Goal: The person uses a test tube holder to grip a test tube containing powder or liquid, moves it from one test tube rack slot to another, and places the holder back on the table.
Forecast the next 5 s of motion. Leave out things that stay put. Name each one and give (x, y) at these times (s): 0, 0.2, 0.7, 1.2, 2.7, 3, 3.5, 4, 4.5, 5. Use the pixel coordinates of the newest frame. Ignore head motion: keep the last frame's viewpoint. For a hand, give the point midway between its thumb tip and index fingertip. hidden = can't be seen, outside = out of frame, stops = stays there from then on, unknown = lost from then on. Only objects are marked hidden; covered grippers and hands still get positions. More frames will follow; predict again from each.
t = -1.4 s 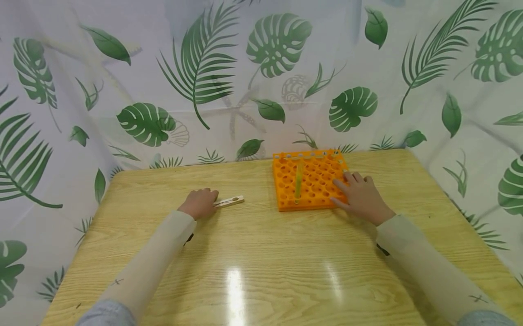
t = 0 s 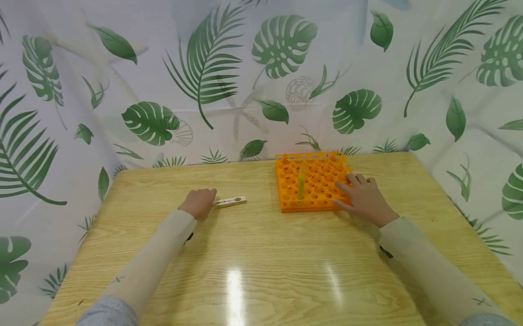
wooden test tube holder: (223, 202) (223, 201) (221, 198) (220, 198) (226, 194) (226, 187) (228, 174) (236, 161) (244, 158) (248, 160)
left hand: (225, 197) (225, 194) (224, 201) (225, 204) (229, 200) (230, 193) (231, 182) (236, 173) (243, 170) (247, 172)

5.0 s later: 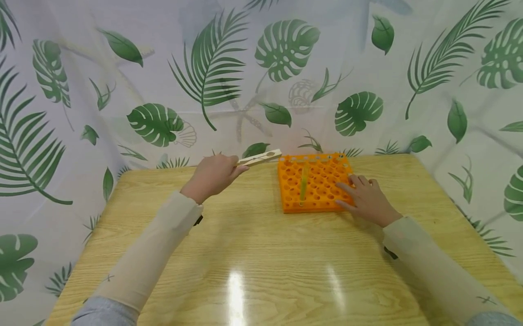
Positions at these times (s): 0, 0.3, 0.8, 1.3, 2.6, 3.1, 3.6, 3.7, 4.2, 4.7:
wooden test tube holder: (251, 160) (255, 161) (260, 154) (271, 150) (288, 155) (288, 158) (288, 164) (288, 165) (287, 167) (287, 170)
left hand: (249, 172) (253, 173) (257, 167) (267, 163) (282, 166) (281, 167) (282, 172) (283, 173) (283, 176) (283, 179)

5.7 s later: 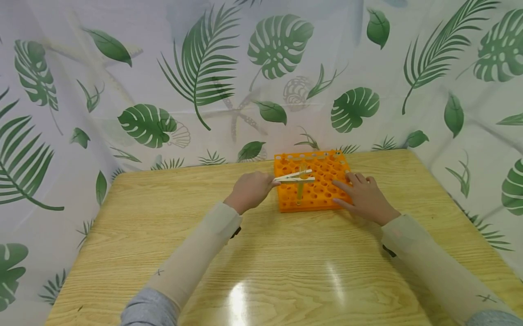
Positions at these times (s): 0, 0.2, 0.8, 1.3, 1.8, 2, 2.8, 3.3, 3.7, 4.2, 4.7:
wooden test tube holder: (283, 178) (283, 180) (282, 184) stops
left hand: (281, 186) (280, 187) (280, 191) stops

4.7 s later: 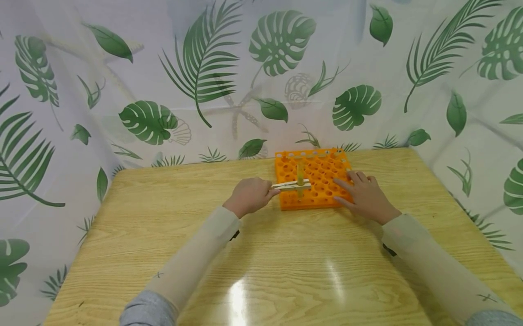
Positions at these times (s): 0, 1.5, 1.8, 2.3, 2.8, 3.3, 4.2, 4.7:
wooden test tube holder: (282, 186) (283, 170) (284, 165) (282, 160) (281, 161) (281, 162) (282, 167) (282, 168)
test tube with yellow contents: (301, 178) (301, 165) (300, 159) (297, 152) (297, 153) (295, 154) (296, 158) (297, 160)
left hand: (280, 193) (281, 176) (280, 171) (280, 167) (280, 169) (281, 168) (281, 173) (282, 174)

